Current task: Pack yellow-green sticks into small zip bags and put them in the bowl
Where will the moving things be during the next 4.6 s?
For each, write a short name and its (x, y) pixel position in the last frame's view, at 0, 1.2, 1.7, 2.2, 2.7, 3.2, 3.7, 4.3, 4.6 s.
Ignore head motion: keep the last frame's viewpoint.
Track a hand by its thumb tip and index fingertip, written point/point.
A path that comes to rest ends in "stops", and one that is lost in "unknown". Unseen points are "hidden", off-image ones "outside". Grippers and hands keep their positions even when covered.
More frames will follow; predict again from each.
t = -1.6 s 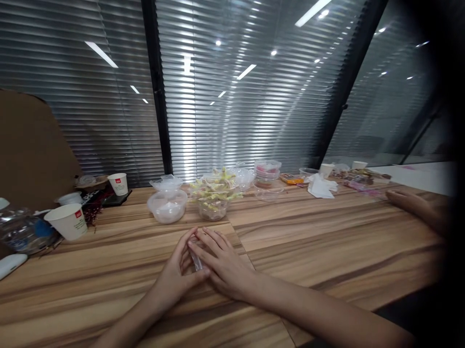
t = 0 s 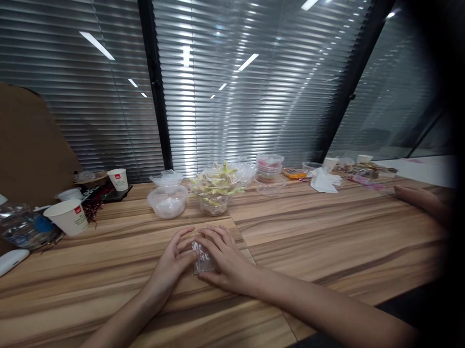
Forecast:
small clear zip bag: (203, 257) (210, 251) (206, 260) (204, 264) (205, 265) (202, 272) (193, 281) (203, 270) (201, 263)
left hand: (199, 247)/(193, 228) (198, 248)/(197, 233) (202, 254)/(201, 237) (204, 255)/(205, 241) (201, 256)/(208, 244) (205, 271)/(213, 243) (212, 269)/(220, 245) (209, 263)/(212, 238) (205, 257)/(204, 232)
right hand: (203, 276)/(197, 241) (205, 268)/(202, 241) (202, 281)/(196, 244) (202, 284)/(196, 246) (203, 285)/(196, 248) (205, 286)/(196, 267) (201, 289)/(191, 267) (203, 279)/(196, 267) (201, 277)/(194, 256)

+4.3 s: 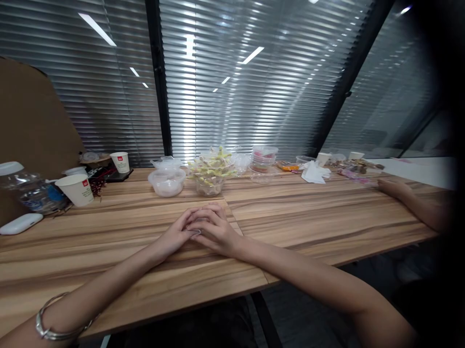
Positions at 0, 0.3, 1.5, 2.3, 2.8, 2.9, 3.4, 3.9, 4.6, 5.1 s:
small clear zip bag: (196, 232) (195, 226) (193, 211) (193, 213) (190, 217) stops
left hand: (202, 227)/(205, 210) (198, 221)/(199, 204) (196, 221)/(192, 206) (194, 219)/(191, 205) (198, 222)/(198, 204) (198, 222)/(198, 205) (197, 221)/(198, 203) (198, 222)/(198, 205) (197, 224)/(199, 207) (193, 220)/(195, 207)
right hand: (195, 237)/(190, 229) (194, 236)/(189, 220) (203, 212)/(201, 199) (201, 217)/(201, 204) (200, 219)/(196, 207) (200, 218)/(196, 208) (199, 219)/(199, 208) (200, 220)/(202, 209) (199, 224)/(193, 212) (199, 222)/(192, 219)

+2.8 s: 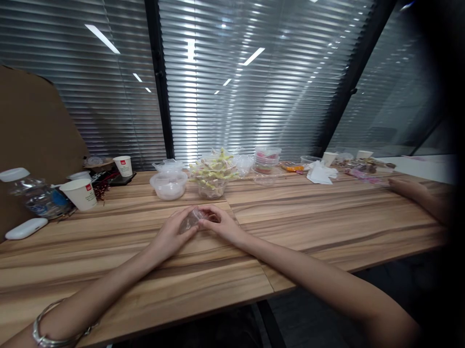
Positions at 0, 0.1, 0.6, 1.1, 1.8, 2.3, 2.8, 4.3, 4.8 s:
small clear zip bag: (191, 220) (191, 220) (191, 220) (191, 220) (191, 221) (189, 220) (192, 223) hidden (180, 209)
yellow-green stick: hidden hidden hidden hidden hidden hidden (283, 191) (231, 208) (191, 201)
right hand: (201, 222)/(197, 210) (201, 221)/(198, 211) (201, 222)/(200, 211) (201, 223)/(204, 211) (200, 228)/(194, 215) (200, 225)/(193, 222) (201, 224)/(195, 217) (243, 213)/(241, 214) (205, 207)/(202, 208)

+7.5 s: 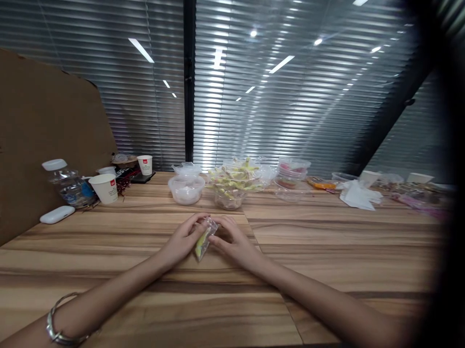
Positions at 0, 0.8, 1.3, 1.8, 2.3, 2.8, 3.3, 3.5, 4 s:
small clear zip bag: (205, 239) (214, 246) (212, 246) (214, 248) (215, 248) (221, 248) (213, 226) (214, 228) (212, 240)
yellow-green stick: (201, 243) (216, 247) (214, 249) (216, 250) (215, 251) (223, 250) (216, 229) (215, 233) (212, 244)
left hand: (208, 224)/(211, 217) (213, 236)/(209, 232) (212, 235)/(210, 230) (213, 235)/(209, 234) (210, 231)/(209, 236) (209, 243)/(210, 241) (204, 223)/(203, 224) (205, 227)/(203, 227) (206, 228)/(203, 226)
right hand: (212, 239)/(208, 220) (218, 234)/(216, 223) (216, 234)/(214, 226) (215, 233)/(213, 224) (215, 235)/(215, 226) (217, 233)/(216, 226) (236, 211)/(232, 204) (231, 214)/(227, 217) (217, 229)/(214, 233)

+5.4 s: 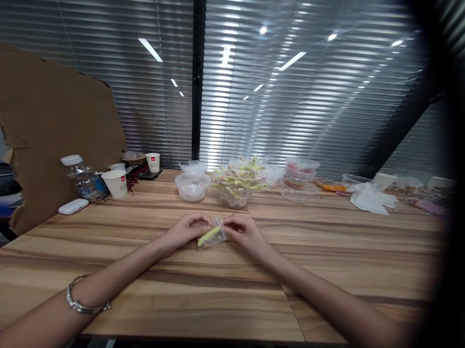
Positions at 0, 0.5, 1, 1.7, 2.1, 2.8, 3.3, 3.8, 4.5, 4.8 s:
small clear zip bag: (211, 234) (213, 232) (215, 228) (211, 230) (211, 231) (210, 229) (217, 220) (216, 218) (215, 222) (215, 224)
yellow-green stick: (209, 236) (213, 236) (221, 223) (216, 226) (215, 226) (205, 230) (215, 223) (214, 222) (212, 225) (212, 228)
left hand: (213, 227)/(213, 226) (213, 225)/(214, 220) (214, 227)/(214, 218) (214, 232)/(214, 219) (215, 234)/(214, 221) (213, 230)/(214, 218) (211, 224)/(215, 212) (211, 225)/(212, 217) (210, 221)/(214, 218) (211, 222)/(216, 221)
right hand: (224, 228)/(218, 225) (227, 222)/(231, 230) (230, 219)/(228, 215) (229, 222)/(226, 220) (227, 221)/(226, 219) (229, 221)/(217, 219) (228, 221)/(226, 209) (227, 221)/(226, 209) (225, 224)/(221, 210) (226, 223)/(219, 211)

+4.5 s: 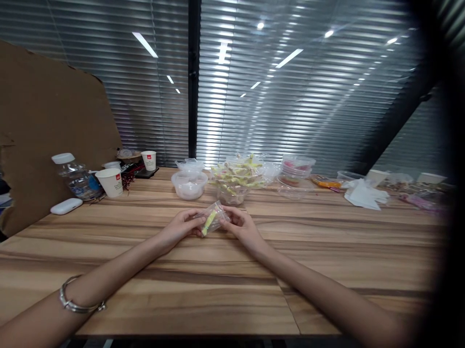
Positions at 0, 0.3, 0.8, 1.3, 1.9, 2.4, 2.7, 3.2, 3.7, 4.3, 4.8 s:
small clear zip bag: (212, 219) (212, 222) (213, 222) (211, 228) (211, 235) (210, 238) (209, 238) (209, 235) (213, 234) (211, 250) (216, 262)
yellow-green stick: (209, 222) (209, 226) (211, 226) (211, 229) (210, 239) (209, 243) (209, 243) (210, 243) (213, 240) (211, 256) (216, 268)
left hand: (207, 219)/(211, 216) (208, 220)/(213, 219) (209, 222)/(212, 212) (208, 220)/(213, 216) (209, 223)/(210, 228) (209, 225)/(212, 225) (210, 227)/(211, 226) (210, 225)/(208, 227) (210, 223)/(207, 229) (212, 230)/(207, 237) (216, 240)/(206, 246)
right hand: (222, 222)/(219, 207) (223, 221)/(216, 209) (224, 218)/(219, 208) (221, 221)/(215, 211) (219, 229)/(210, 220) (219, 233)/(207, 227) (217, 231)/(209, 225) (219, 224)/(219, 230) (221, 222)/(220, 227) (217, 233)/(223, 242) (217, 241)/(226, 251)

